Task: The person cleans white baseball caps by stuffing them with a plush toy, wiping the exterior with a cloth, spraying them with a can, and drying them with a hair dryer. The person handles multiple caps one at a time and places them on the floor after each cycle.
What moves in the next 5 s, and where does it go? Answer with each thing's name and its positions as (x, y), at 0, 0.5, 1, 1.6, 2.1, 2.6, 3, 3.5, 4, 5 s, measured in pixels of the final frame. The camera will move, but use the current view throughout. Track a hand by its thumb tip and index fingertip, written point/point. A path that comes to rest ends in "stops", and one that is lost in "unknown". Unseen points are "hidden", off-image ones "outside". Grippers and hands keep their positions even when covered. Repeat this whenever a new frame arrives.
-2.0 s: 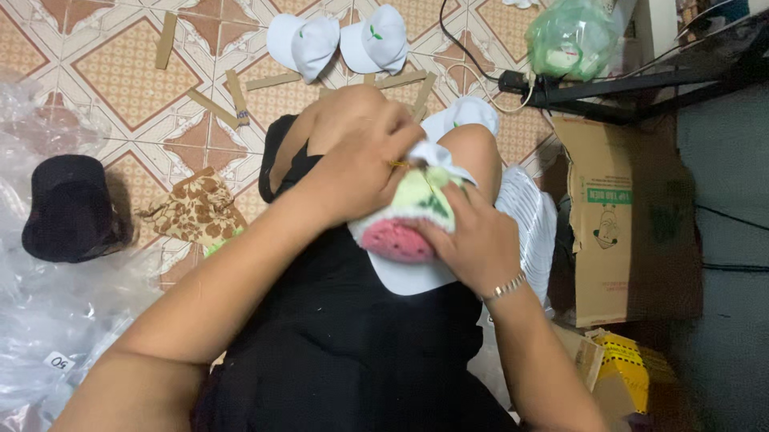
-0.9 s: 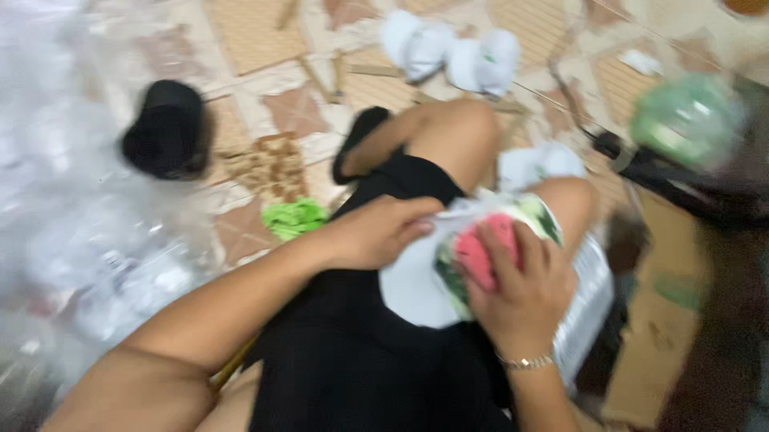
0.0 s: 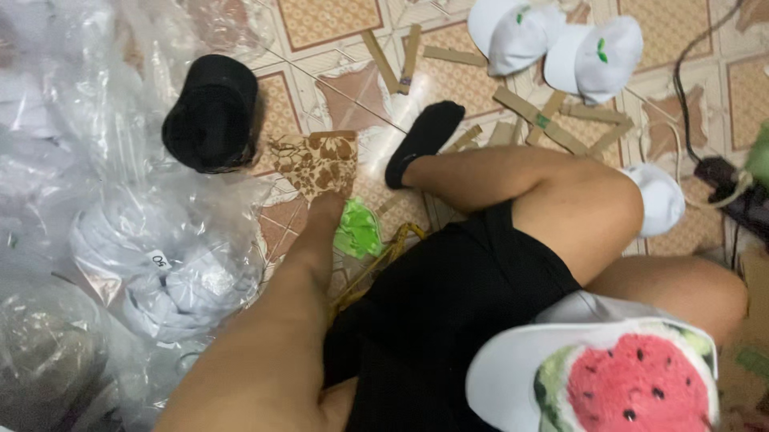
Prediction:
white cap with green sprout logo: (571, 366) (571, 366) (571, 366) (547, 305) (603, 345) (564, 349) (565, 391) (557, 385) (556, 384) (582, 372)
watermelon plush toy: (631, 384) (631, 384) (631, 384) (631, 384) (623, 411) outside outside hidden hidden hidden
green patterned cloth: (357, 228) (441, 310) outside (632, 376) (630, 365) (659, 396) (668, 394) (671, 388) (643, 364) (659, 357)
brown patterned cloth: (312, 163) (437, 247) outside outside outside (491, 424) outside outside (616, 416) hidden
left hand: (341, 200)/(337, 196) (407, 349)/(420, 302) outside (542, 322)/(536, 299) (580, 359)/(562, 347) (565, 367)/(553, 331) (566, 425)/(587, 367) outside/(572, 358) outside/(602, 385) outside

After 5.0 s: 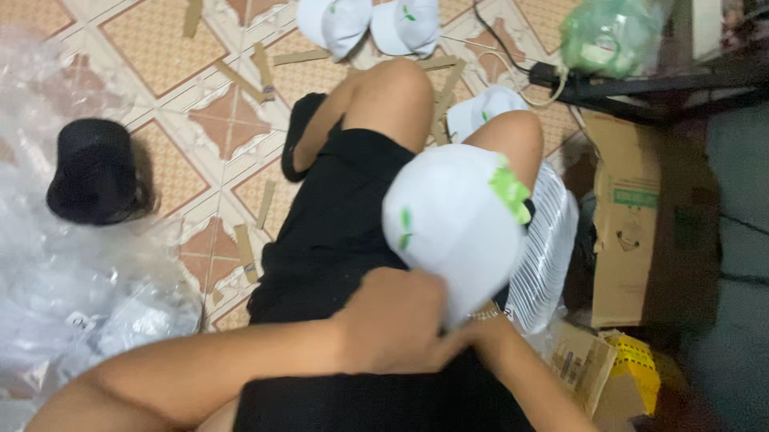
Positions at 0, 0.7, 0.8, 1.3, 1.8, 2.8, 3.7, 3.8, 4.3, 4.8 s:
white cap with green sprout logo: (454, 228) (404, 199) (406, 200) (418, 218) (445, 227) (430, 260) (499, 276) (513, 280) (481, 273) (461, 274)
watermelon plush toy: hidden hidden hidden hidden (522, 197) (522, 213) hidden hidden hidden hidden
green patterned cloth: (509, 192) (469, 214) (471, 218) (488, 232) (481, 191) (428, 266) hidden hidden hidden hidden
brown patterned cloth: hidden (450, 210) (447, 213) (429, 231) (410, 250) (406, 262) hidden hidden hidden hidden
left hand: (455, 325)/(412, 313) (399, 270)/(382, 250) (389, 265)/(381, 251) (392, 295)/(385, 273) (452, 174)/(449, 171) (422, 193)/(417, 196) (449, 330)/(516, 327) (436, 337)/(507, 336) (427, 208)/(468, 166) (434, 200)/(460, 180)
right hand: (406, 253)/(410, 245) (405, 257)/(405, 240) (396, 247)/(398, 228) (409, 263)/(417, 254) (434, 237)/(433, 211) (431, 235)/(432, 219) (498, 256)/(542, 241) (529, 257)/(584, 248) (450, 255)/(478, 215) (499, 230)/(487, 195)

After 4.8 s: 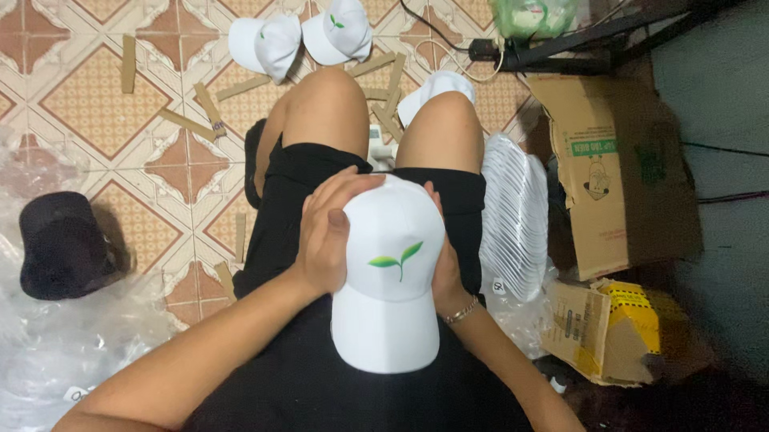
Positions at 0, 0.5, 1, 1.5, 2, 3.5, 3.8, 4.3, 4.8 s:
white cap with green sprout logo: (389, 270) (400, 249) (411, 182) (397, 164) (397, 162) (379, 166) (376, 162) (379, 179) (351, 242)
watermelon plush toy: hidden hidden (352, 257) (374, 230) (382, 225) (369, 218) (365, 212) (364, 242) hidden
green patterned cloth: hidden hidden (397, 207) (406, 193) (413, 181) (409, 179) (404, 178) (406, 197) (413, 298)
brown patterned cloth: hidden hidden (369, 187) (373, 172) (372, 160) (348, 172) (345, 171) (342, 183) hidden
left hand: (338, 206)/(378, 178) (307, 181)/(367, 154) (364, 181)/(356, 151) (376, 131)/(393, 129) (384, 159)/(383, 150) (331, 260)/(318, 277) (326, 253)/(323, 276) (317, 264)/(309, 265) (168, 277)/(321, 235)
right hand: (439, 215)/(426, 183) (424, 231)/(428, 198) (364, 261)/(371, 229) (396, 180)/(388, 169) (421, 181)/(452, 154) (342, 235)/(343, 230) (330, 228)/(332, 224) (377, 243)/(421, 178) (379, 286)/(423, 229)

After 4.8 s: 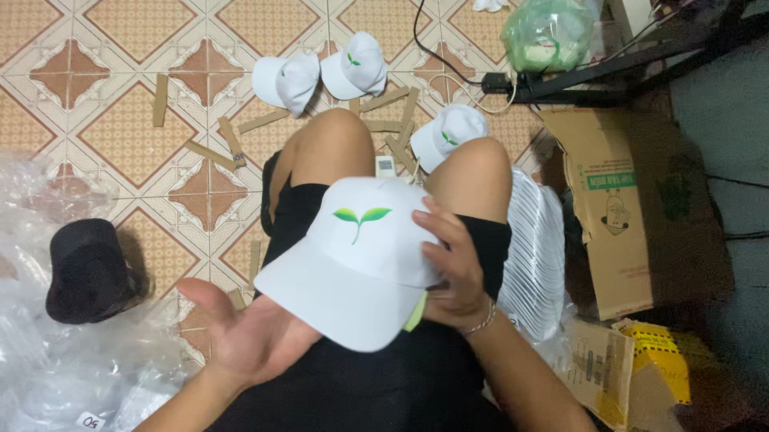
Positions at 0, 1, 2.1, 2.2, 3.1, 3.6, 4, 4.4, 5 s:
white cap with green sprout logo: (358, 258) (286, 20) (334, 33) (332, 37) (318, 41) stops
green patterned cloth: (416, 312) (341, 59) (378, 76) (382, 78) hidden hidden hidden hidden hidden
white handheld dryer: (384, 167) (373, 200) (451, 69) (449, 67) (420, 71) (413, 75) (422, 70) stops
left hand: (194, 286)/(331, 252) (291, 67)/(285, 40) (337, 86)/(333, 52) (340, 90)/(335, 58) (340, 108)/(335, 86) (342, 106)/(339, 81) (342, 108)/(338, 82) (343, 111)/(338, 82) (337, 114)/(337, 78)
right hand: (385, 301)/(424, 245) (386, 215)/(385, 198) (436, 117)/(428, 112) (428, 113)/(426, 107) (392, 122)/(398, 119) (394, 122)/(399, 117) (394, 124)/(402, 121) stops

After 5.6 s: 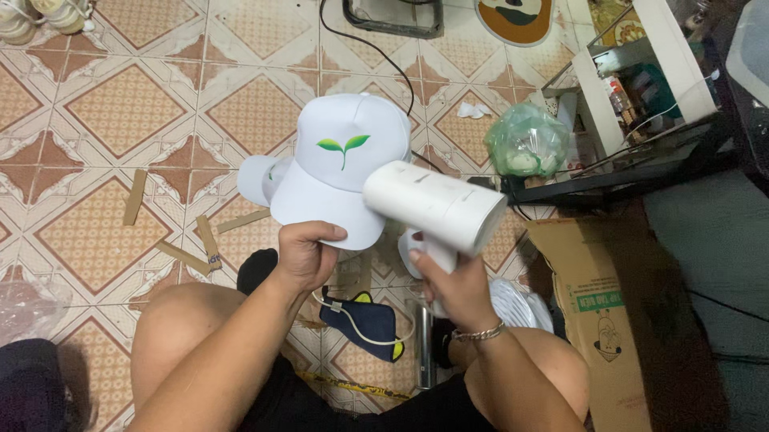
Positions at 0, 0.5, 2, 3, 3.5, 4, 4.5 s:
white cap with green sprout logo: (342, 168) (346, 167) (350, 181) (363, 189) (381, 192) (376, 193) (384, 187)
green patterned cloth: hidden (395, 214) hidden hidden hidden hidden (329, 206)
white handheld dryer: (435, 210) (456, 201) (440, 211) (487, 199) (463, 193) (445, 200) (450, 187)
left hand: (339, 231)/(342, 184) (337, 230)/(341, 185) (348, 239)/(354, 235) (342, 250)/(343, 244) (363, 244)/(377, 213) (354, 253)/(378, 221) (352, 249)/(363, 220)
right hand: (420, 250)/(427, 241) (427, 250)/(434, 246) (436, 241)/(442, 230) (482, 241)/(484, 226) (448, 241)/(457, 225) (440, 242)/(445, 236) (431, 236)/(435, 237)

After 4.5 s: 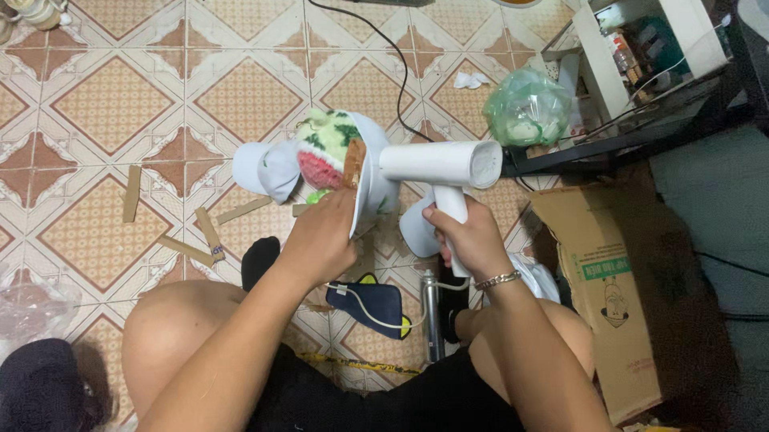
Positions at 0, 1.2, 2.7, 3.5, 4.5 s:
white cap with green sprout logo: (373, 172) (361, 176) (361, 166) (359, 170) (326, 174)
watermelon plush toy: (327, 149) (317, 159) (317, 140) (314, 138) hidden
green patterned cloth: (317, 196) hidden hidden hidden (374, 221)
brown patterned cloth: (353, 162) (339, 158) (334, 143) (328, 139) hidden
white handheld dryer: (441, 167) (431, 181) (453, 161) (472, 154) (431, 179)
left hand: (343, 237)/(353, 208) (343, 235)/(355, 197) (338, 234)/(350, 199) (334, 238)/(339, 229) (305, 211)/(316, 170)
right hand: (424, 219)/(429, 220) (431, 224)/(440, 212) (446, 208)/(445, 202) (462, 215)/(457, 211) (426, 219)/(431, 206)

